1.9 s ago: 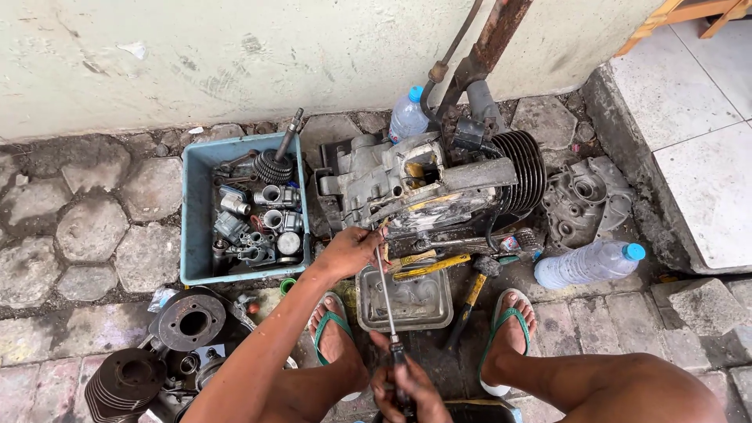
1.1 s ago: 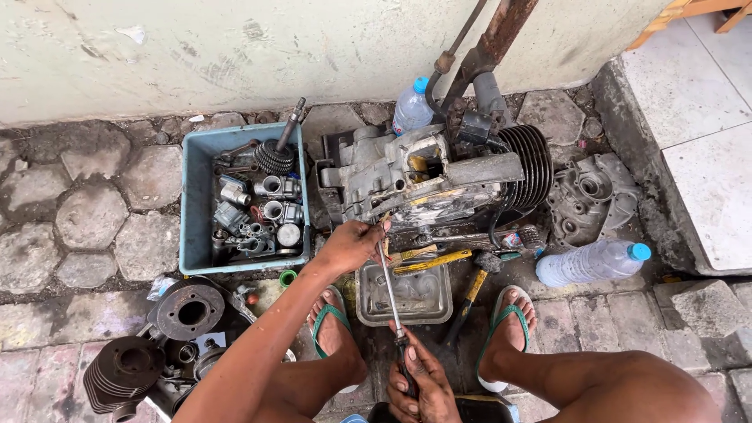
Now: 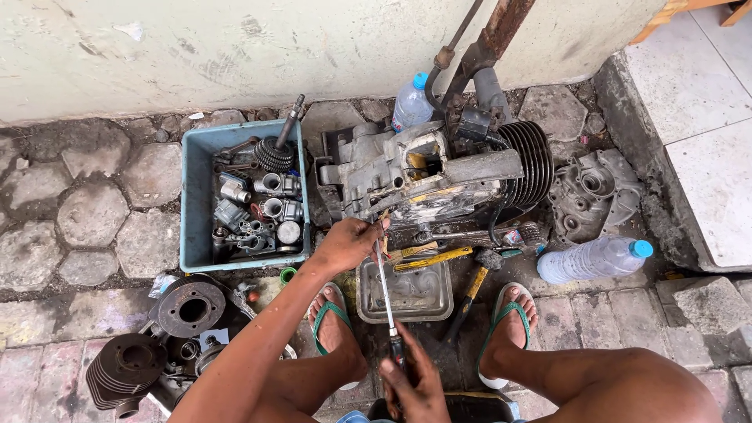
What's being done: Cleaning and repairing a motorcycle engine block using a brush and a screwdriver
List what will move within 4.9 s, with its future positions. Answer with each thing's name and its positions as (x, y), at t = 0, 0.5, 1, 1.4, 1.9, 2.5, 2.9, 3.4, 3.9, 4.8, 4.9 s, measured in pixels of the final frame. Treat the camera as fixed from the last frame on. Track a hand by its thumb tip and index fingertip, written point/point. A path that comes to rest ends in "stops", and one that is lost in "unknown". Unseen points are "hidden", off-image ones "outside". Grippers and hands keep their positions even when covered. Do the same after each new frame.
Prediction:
right hand: (386, 359)/(393, 318) (393, 373)/(387, 336) (399, 360)/(389, 326) (401, 358)/(393, 323) (398, 357)/(399, 322) (392, 360)/(403, 316) (405, 356)/(394, 317) (418, 351)/(391, 320) (407, 356)/(389, 324) (386, 359)/(399, 315) (390, 358)/(397, 318)

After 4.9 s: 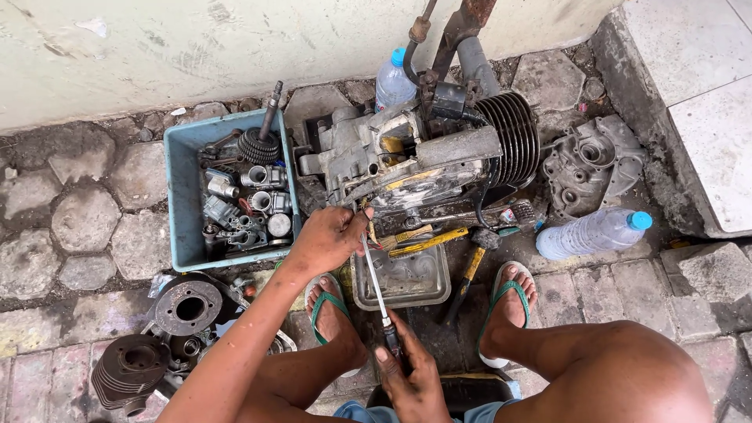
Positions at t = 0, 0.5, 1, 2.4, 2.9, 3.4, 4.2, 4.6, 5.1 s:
long screwdriver with black and red handle: (380, 297) (379, 296) (378, 298) (372, 299) (368, 299) stops
left hand: (373, 214)/(351, 255) (372, 214)/(345, 248) (372, 212)/(360, 247) (371, 211)/(350, 248) (372, 213)/(369, 258) (373, 214)/(371, 252) (369, 242)/(354, 255) (364, 237)/(359, 235) (365, 234)/(363, 243)
right hand: (378, 349)/(385, 308) (372, 350)/(389, 304) (371, 350)/(382, 308) (377, 345)/(371, 307) (374, 344)/(374, 304) (363, 346)/(371, 301) (370, 349)/(371, 315) (372, 335)/(375, 304) (366, 343)/(376, 306)

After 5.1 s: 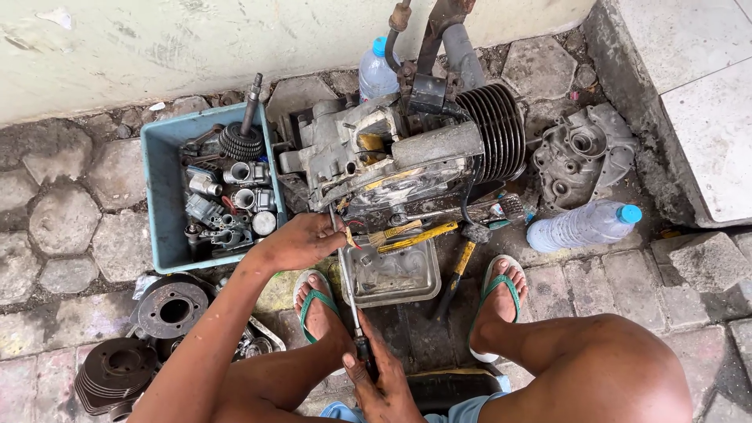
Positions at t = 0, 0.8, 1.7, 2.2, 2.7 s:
left hand: (346, 236)/(346, 245) (348, 231)/(331, 248) (355, 222)/(331, 247) (343, 237)/(324, 244) (348, 230)/(324, 244)
right hand: (347, 351)/(359, 309) (362, 351)/(368, 307) (350, 359)/(371, 304) (353, 362)/(370, 308) (356, 363)/(370, 311)

